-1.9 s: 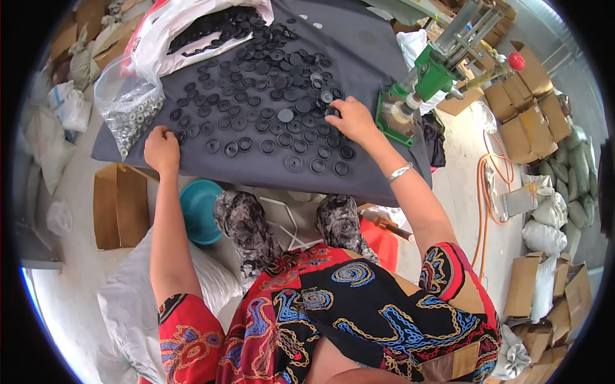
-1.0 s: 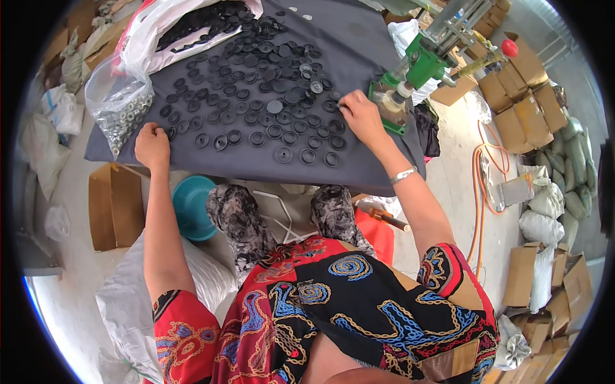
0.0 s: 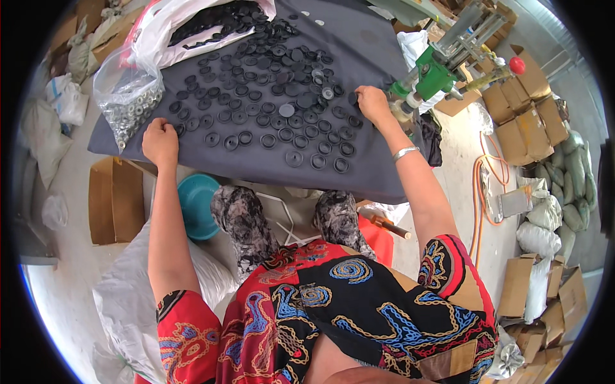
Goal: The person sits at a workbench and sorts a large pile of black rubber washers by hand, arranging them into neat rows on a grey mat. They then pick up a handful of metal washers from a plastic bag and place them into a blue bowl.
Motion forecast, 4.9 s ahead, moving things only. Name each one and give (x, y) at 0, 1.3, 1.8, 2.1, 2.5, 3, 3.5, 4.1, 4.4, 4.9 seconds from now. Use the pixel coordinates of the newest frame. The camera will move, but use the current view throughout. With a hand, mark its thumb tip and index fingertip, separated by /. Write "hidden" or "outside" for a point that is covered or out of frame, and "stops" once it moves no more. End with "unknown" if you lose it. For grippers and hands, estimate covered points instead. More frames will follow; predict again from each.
black rubber washer: (354, 98) hidden (365, 106) stops
right hand: (359, 94)/(356, 92) (344, 103)/(347, 97) (322, 107)/(319, 97) (339, 104)/(336, 95) (362, 145)/(362, 135) (303, 110)/(299, 97) (306, 99)/(305, 89) (288, 96)/(288, 86) (301, 89)/(304, 77) (252, 70)/(253, 56)

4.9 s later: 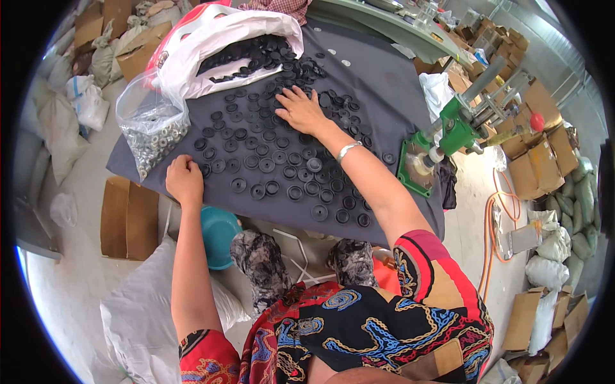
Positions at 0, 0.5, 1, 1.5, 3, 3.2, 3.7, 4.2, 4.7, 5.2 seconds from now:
pile of black rubber washers: (315, 117) (333, 122) (320, 122) (320, 122) (320, 122) (320, 122) (312, 122) stops
right hand: (278, 111)/(280, 96) (353, 105)/(359, 98) (330, 119)/(325, 109) (330, 120)/(326, 114) (304, 122)/(301, 117) (290, 131)/(288, 122) (264, 133)/(266, 115) (271, 125)/(271, 120) (274, 128)/(275, 122) (282, 136)/(277, 126)

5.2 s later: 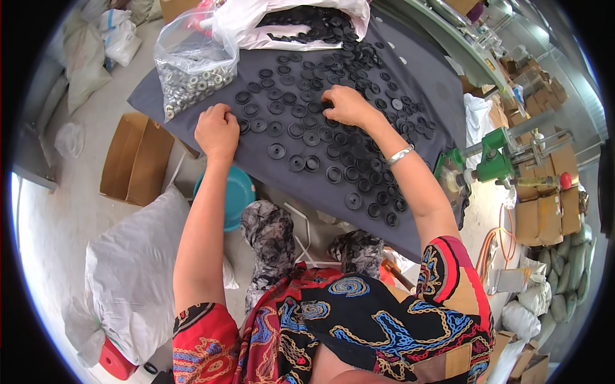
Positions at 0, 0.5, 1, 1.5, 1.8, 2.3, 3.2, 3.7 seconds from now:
right hand: (330, 113)/(326, 102) (328, 105)/(333, 99) (296, 105)/(300, 88) (312, 70)/(314, 69) (307, 68)/(306, 64) (316, 85)/(316, 80) (325, 66)/(321, 58) (324, 66)/(323, 56)

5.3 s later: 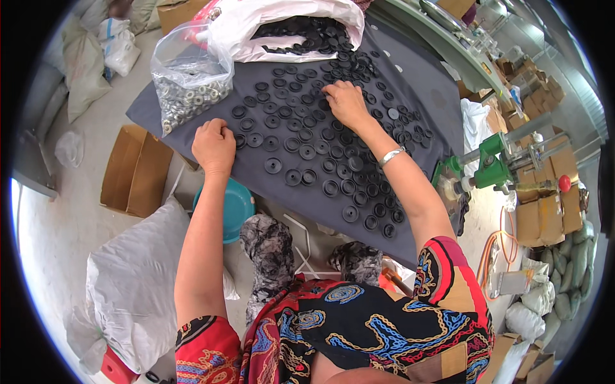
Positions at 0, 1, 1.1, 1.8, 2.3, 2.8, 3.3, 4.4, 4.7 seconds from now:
right hand: (328, 98)/(324, 93) (345, 99)/(346, 91) (345, 99)/(347, 92) (425, 155)/(429, 153) (397, 145)/(394, 135) (388, 143)/(386, 134) (391, 131)/(393, 127) (398, 158)/(400, 148) (398, 164)/(397, 159)

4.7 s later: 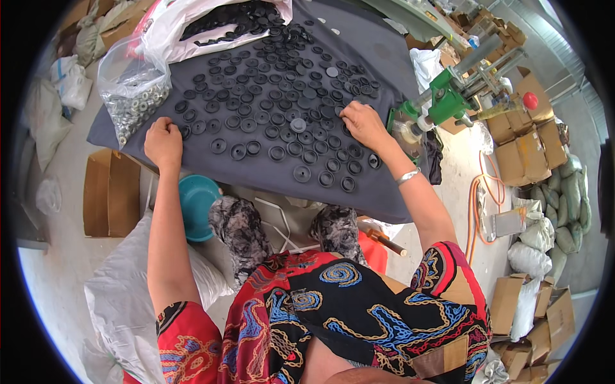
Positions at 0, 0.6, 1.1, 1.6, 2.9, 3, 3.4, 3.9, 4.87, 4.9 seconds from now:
right hand: (347, 118)/(345, 113) (353, 96)/(350, 91) (360, 99)/(357, 93) (363, 101)/(362, 94) (351, 91)/(353, 85) (344, 92)/(348, 86) (343, 90)/(347, 83) (356, 80)/(354, 79) (337, 65)/(340, 63) (338, 64)/(339, 62)

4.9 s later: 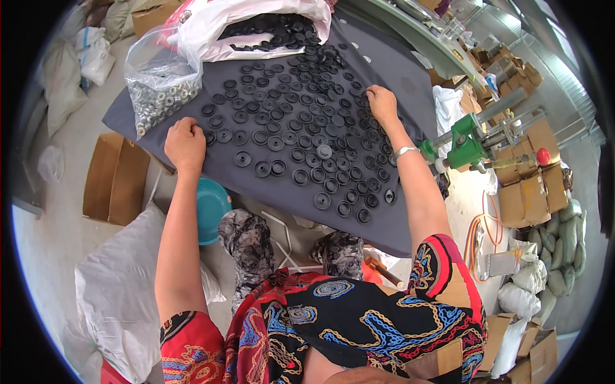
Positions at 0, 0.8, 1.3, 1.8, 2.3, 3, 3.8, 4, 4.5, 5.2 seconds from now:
black rubber washer: hidden hidden hidden hidden hidden (334, 94) (298, 160) (292, 187) stops
right hand: (366, 93)/(367, 91) (365, 102)/(364, 101) (363, 98)/(362, 98) (352, 93)/(353, 87) (354, 86)/(351, 84) (334, 98)/(331, 90) (303, 163)/(300, 155) (294, 187)/(292, 181) (264, 207)/(262, 164) (320, 155)/(315, 142)

